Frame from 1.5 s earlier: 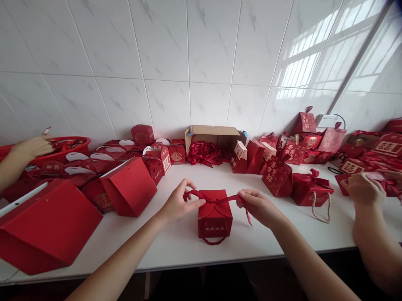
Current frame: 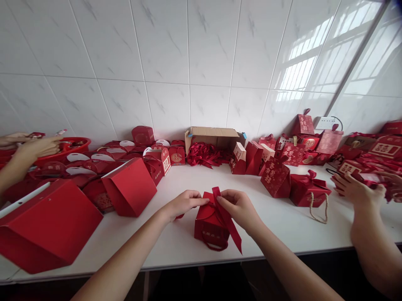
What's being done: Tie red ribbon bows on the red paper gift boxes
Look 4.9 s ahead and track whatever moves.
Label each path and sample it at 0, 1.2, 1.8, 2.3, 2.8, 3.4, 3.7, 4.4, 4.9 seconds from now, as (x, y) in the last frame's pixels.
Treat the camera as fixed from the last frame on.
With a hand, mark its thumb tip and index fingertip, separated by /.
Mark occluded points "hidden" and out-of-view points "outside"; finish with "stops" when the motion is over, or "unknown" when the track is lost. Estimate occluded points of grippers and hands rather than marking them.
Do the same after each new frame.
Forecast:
red cube gift box with cord handle: (212, 222) (210, 225) (208, 227) stops
red satin ribbon bow: (215, 203) (211, 199) (211, 201) (213, 206) (209, 213) (210, 209) (203, 210) (200, 216) (200, 216)
left hand: (209, 199)/(201, 204) (210, 201)/(207, 201) (210, 200)/(207, 200) (209, 202)/(209, 204) (208, 209)/(211, 212) (203, 205)/(207, 210) (200, 201)/(204, 206) (196, 198)/(198, 202) (199, 206)/(201, 207)
right hand: (216, 197)/(215, 202) (215, 200)/(217, 198) (214, 204)/(211, 210) (215, 201)/(213, 213) (225, 210)/(223, 208) (220, 202)/(210, 196) (222, 210)/(200, 205) (222, 215)/(201, 219) (221, 214)/(202, 220)

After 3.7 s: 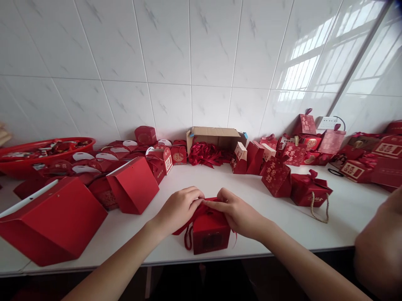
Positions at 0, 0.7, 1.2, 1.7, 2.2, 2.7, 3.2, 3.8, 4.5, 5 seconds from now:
red satin ribbon bow: (205, 207) (202, 214) (202, 213) (200, 216) (201, 216) (202, 215) (215, 209) stops
left hand: (201, 198)/(206, 204) (198, 196)/(200, 200) (201, 204)/(203, 205) (208, 208)/(204, 211) (205, 202)/(198, 207) (212, 200)/(206, 205) (216, 205)/(209, 209) (214, 206)/(210, 207) (217, 212)/(204, 214) (205, 206)/(197, 189)
right hand: (223, 208)/(202, 203) (223, 213)/(203, 216) (222, 212)/(203, 217) (222, 211)/(202, 217) (222, 212)/(202, 218) (224, 212)/(205, 220) (224, 201)/(228, 199) (224, 201)/(224, 206) (227, 199)/(229, 207) (225, 233)/(220, 195)

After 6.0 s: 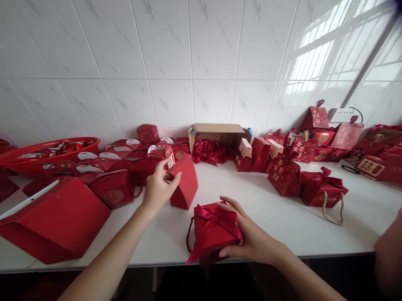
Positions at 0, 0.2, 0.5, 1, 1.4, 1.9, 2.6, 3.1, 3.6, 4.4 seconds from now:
red cube gift box with cord handle: (217, 234) (233, 221) (265, 184) (305, 179) stops
red satin ribbon bow: (215, 218) (233, 206) (267, 173) (307, 169) stops
small red tapered paper box: (183, 181) (212, 174) (222, 164) (233, 151) (234, 147) stops
red tapered paper box with white top edge: (57, 220) (57, 220) (57, 220) (57, 220) (57, 220) (57, 220) (186, 198) (216, 155) (225, 151) (222, 148)
left hand: (180, 174)/(172, 161) (213, 173)/(202, 156) (224, 174)/(211, 163) (229, 166)/(224, 166) (236, 185)/(229, 172) unknown
right hand: (223, 259)/(218, 206) (238, 234)/(237, 199) (263, 185)/(275, 178) (264, 181)/(267, 166) (256, 180)/(259, 177) (258, 183)/(260, 179) (261, 185)/(260, 180) (261, 185)/(260, 179) (261, 184)/(260, 179) (255, 182)/(252, 179)

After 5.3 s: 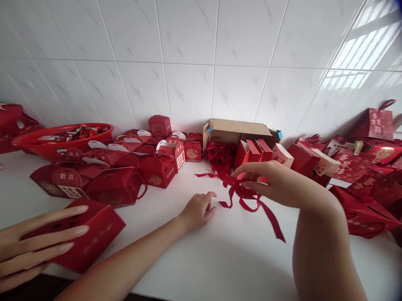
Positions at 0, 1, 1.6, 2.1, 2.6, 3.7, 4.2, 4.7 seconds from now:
red cube gift box with rounded flaps: (85, 234) (85, 234) (85, 234) (108, 218) (186, 236) (202, 237) (201, 239) (202, 235)
red satin ribbon: (237, 187) (213, 209) (253, 198) (317, 196) (276, 234) (259, 252) (256, 252) (293, 209)
long red satin ribbon: (261, 205) (226, 240) (226, 241) (240, 255) stops
left hand: (214, 208)/(217, 198) (212, 198)/(197, 211) (220, 226)/(205, 232) (106, 215)/(91, 211) (170, 236)/(179, 217) (201, 217)/(208, 213) (196, 197)/(199, 196) (186, 225)/(185, 211)
right hand: (245, 182)/(233, 180) (229, 207)/(225, 207) (277, 163)/(268, 174) (316, 133)/(310, 138) (234, 190)/(240, 204) (214, 214)/(228, 223) (210, 201)/(200, 198) (395, 159)/(344, 171)

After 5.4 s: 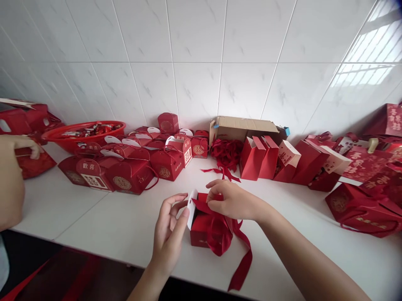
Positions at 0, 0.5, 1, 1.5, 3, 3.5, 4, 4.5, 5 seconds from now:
red cube gift box with rounded flaps: (207, 223) (215, 226) (217, 227) (220, 238) (211, 230) stops
red satin ribbon: (219, 230) (220, 226) (198, 204) (221, 214) (216, 208) (216, 207) (214, 210) (210, 223) (210, 228)
left hand: (187, 207)/(185, 198) (190, 194)/(193, 202) (149, 206)/(149, 208) (207, 203)/(197, 207) (192, 206)/(178, 213) (185, 237)/(195, 222) (154, 170)/(170, 168) (204, 135)/(220, 143) (201, 125)/(222, 109)
right hand: (212, 203)/(210, 210) (210, 203)/(209, 211) (239, 183)/(233, 181) (235, 219)/(240, 211) (265, 216)/(269, 227) (245, 226)/(241, 255) (277, 185)/(272, 186) (267, 131)/(250, 147) (270, 127)/(249, 138)

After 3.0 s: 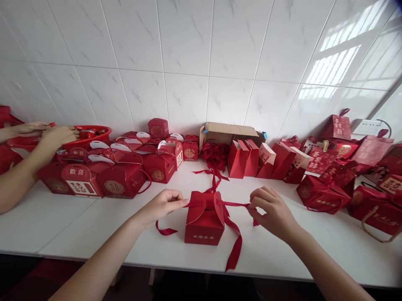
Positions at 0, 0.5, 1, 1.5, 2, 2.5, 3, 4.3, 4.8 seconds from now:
red satin ribbon: (210, 201) (210, 201) (210, 199) (210, 202) (211, 204) (212, 204) (219, 178) (208, 203) (209, 206)
left hand: (190, 201)/(177, 208) (184, 230)/(192, 217) (157, 168)/(170, 168) (204, 136)/(215, 142) (204, 129)/(216, 118) (208, 126)/(219, 112) (230, 143)/(217, 116) (155, 205)/(157, 201) (202, 209)/(194, 201)
right hand: (251, 203)/(254, 212) (236, 212)/(233, 239) (257, 175)/(254, 177) (247, 133)/(236, 145) (248, 130)/(235, 139) (249, 134)/(239, 144) (230, 140)/(226, 158) (266, 208)/(265, 211) (218, 206)/(227, 213)

